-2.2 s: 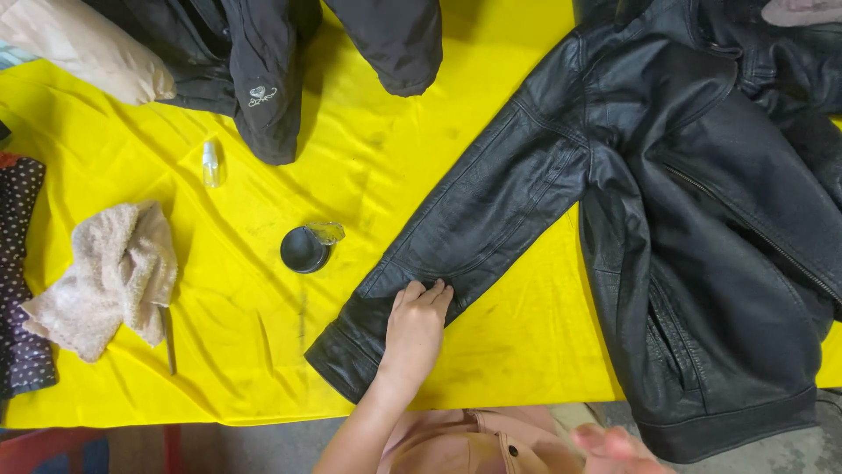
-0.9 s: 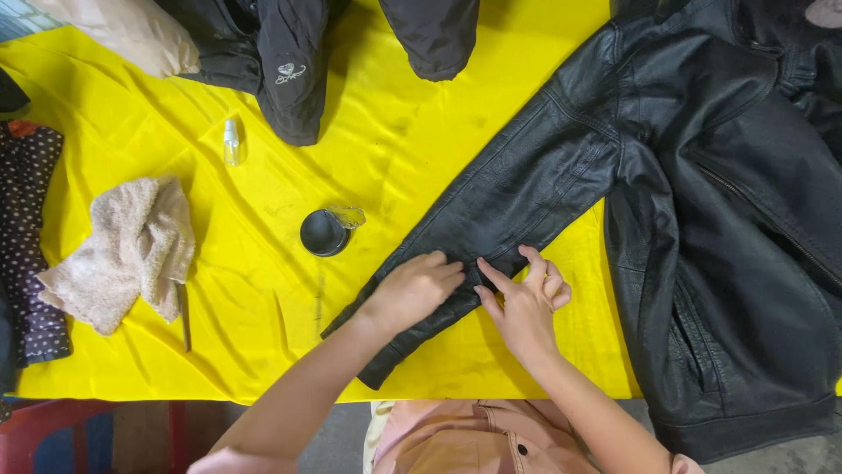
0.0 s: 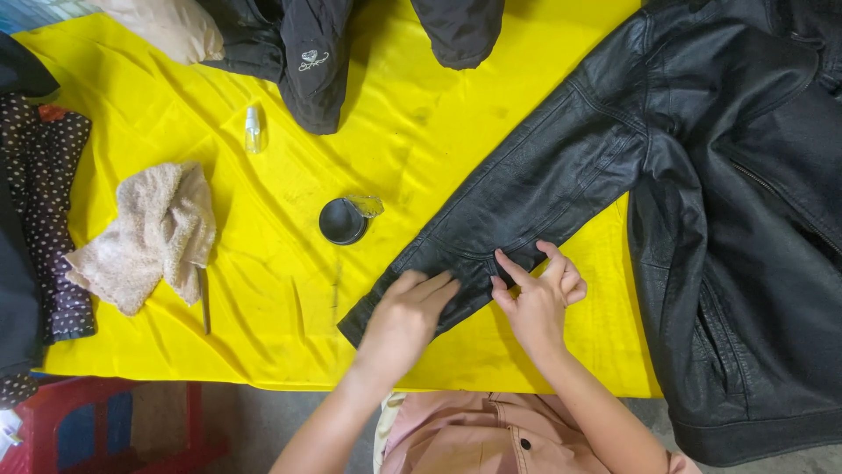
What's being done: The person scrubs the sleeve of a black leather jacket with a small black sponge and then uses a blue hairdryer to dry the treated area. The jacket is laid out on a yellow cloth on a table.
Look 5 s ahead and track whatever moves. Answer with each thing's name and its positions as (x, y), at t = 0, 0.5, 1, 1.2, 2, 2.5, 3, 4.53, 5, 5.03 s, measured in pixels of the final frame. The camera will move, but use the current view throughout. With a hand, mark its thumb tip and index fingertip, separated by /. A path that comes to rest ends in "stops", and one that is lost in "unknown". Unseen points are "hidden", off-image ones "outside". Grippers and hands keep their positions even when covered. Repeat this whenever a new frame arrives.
small black sponge: hidden hidden hidden hidden hidden hidden (423, 361) (336, 349) (344, 328) (344, 324)
left hand: (441, 303)/(454, 292) (429, 273)/(443, 264) (469, 269)/(475, 273) (427, 251)/(432, 254) (431, 263)/(439, 267) (409, 326)/(408, 335) (411, 360)/(428, 353) (329, 362)/(326, 335) (341, 345)/(335, 318) (342, 342)/(334, 316)
right hand: (498, 278)/(497, 259) (499, 277)/(497, 258) (501, 279)/(497, 257) (501, 279)/(496, 257) (502, 278)/(496, 257) (501, 277)/(495, 259) (496, 279)/(497, 260) (541, 237)/(536, 237) (584, 214)/(582, 212) (583, 213)/(578, 222)

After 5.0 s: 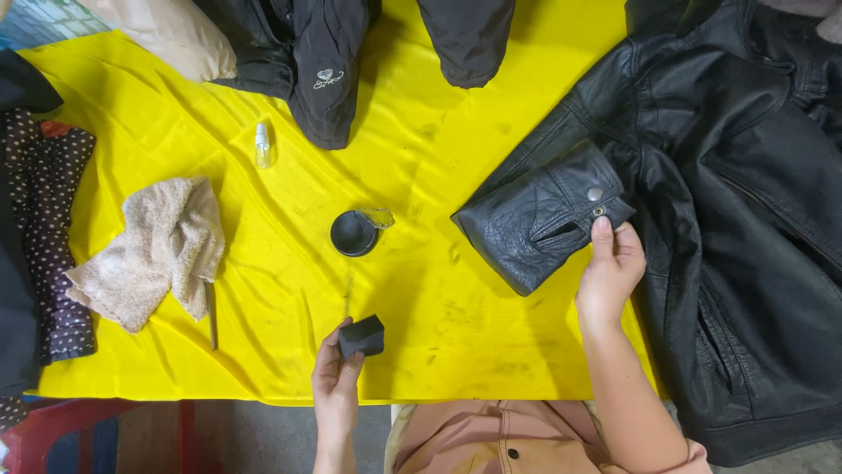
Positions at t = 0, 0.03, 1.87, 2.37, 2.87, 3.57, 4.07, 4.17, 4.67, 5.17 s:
small black sponge: (360, 337) (360, 333) (386, 273) stops
black leather jacket: (710, 204) (713, 204) (772, 229) (757, 224) (735, 214) stops
blue hairdryer: hidden hidden outside outside outside (747, 290) (777, 289) (794, 290) (740, 277) (763, 261)
left hand: (358, 354)/(350, 328) (358, 351)/(349, 326) (509, 317)/(488, 278) (534, 224)/(535, 169) (403, 389)/(370, 385) (380, 374)/(360, 366) stops
right hand: (594, 221)/(590, 219) (592, 219)/(588, 228) outside unknown

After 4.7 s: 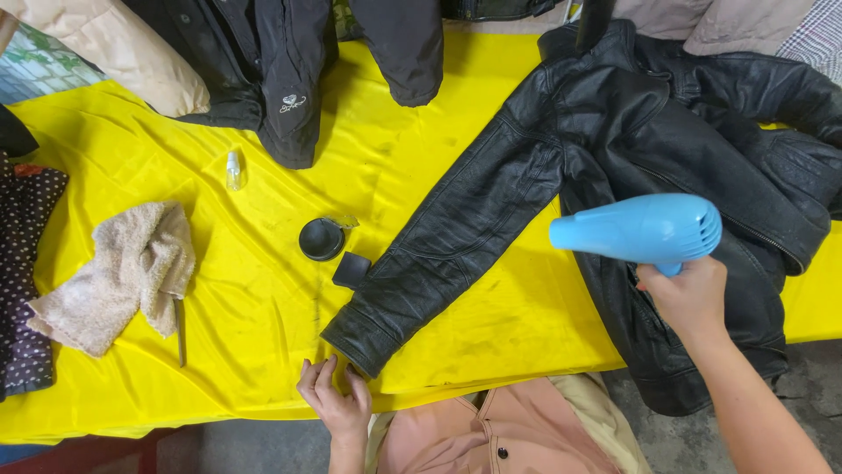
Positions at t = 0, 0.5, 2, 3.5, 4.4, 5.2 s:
blue hairdryer: (646, 230) (660, 214) (660, 190) (668, 150) (611, 186) (602, 178)
right hand: (650, 269)/(646, 284) (658, 253)/(654, 268) (658, 226)/(680, 244) (665, 176)/(675, 182) (618, 212)/(642, 225) (611, 210)/(635, 223)

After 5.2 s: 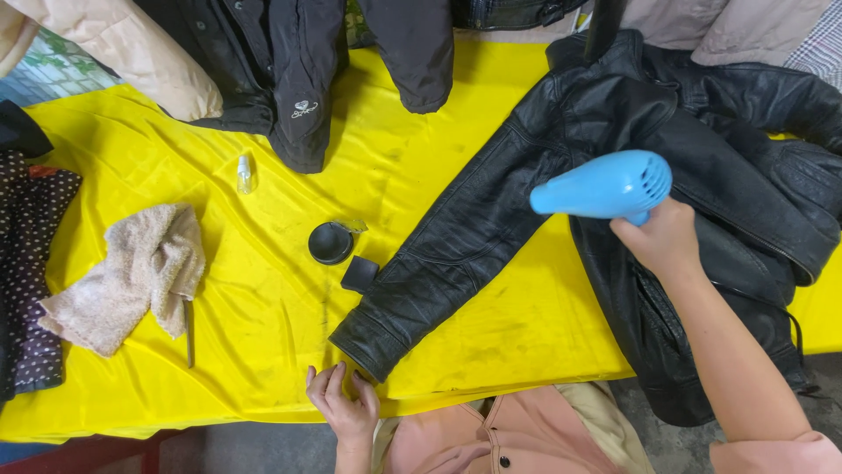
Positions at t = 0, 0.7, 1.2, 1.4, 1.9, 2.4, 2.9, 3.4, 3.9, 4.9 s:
blue hairdryer: (610, 187) (591, 212) (605, 192) (619, 174) (646, 149) (614, 182) (588, 217) (563, 273) (566, 245) (573, 243)
left hand: (354, 374)/(340, 367) (352, 375)/(340, 367) (351, 375)/(340, 368) (352, 374)/(340, 366) (353, 375)/(341, 367) (350, 376)/(340, 367) (351, 376)/(341, 367) (351, 375)/(342, 367) (354, 374)/(342, 366) (385, 349)/(353, 325)
right hand: (620, 218)/(643, 231) (601, 237)/(626, 244) (612, 218)/(630, 230) (623, 202)/(637, 217) (642, 177)/(652, 185) (619, 210)/(630, 214) (596, 241)/(611, 248) (576, 276)/(595, 279) (572, 271)/(583, 263) (582, 269)/(604, 274)

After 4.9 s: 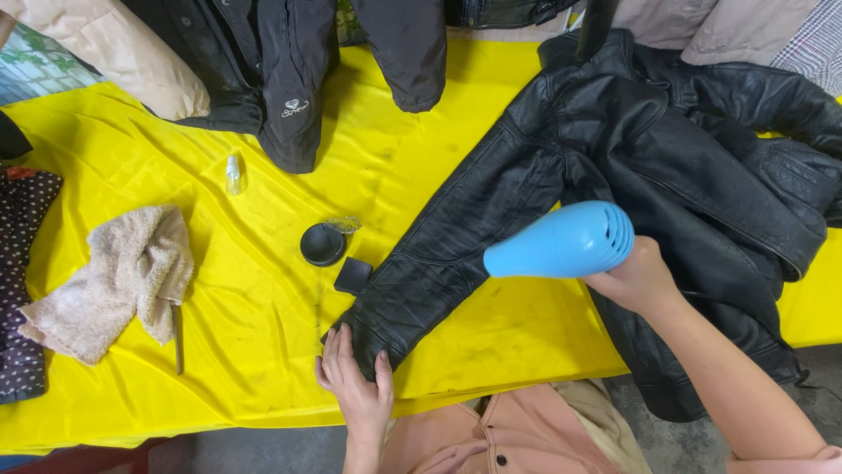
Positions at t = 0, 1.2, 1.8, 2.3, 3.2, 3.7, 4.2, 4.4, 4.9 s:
blue hairdryer: (568, 242) (618, 156) (589, 210) (528, 279) (531, 276) (588, 161) (650, 111) (612, 137) (536, 253)
right hand: (577, 267)/(599, 273) (627, 191)/(651, 202) (604, 242)/(631, 255) (540, 303)/(556, 303) (541, 299)/(567, 305) (598, 199)/(616, 207) (645, 150)/(660, 158) (617, 177)/(634, 182) (549, 275)/(566, 281)

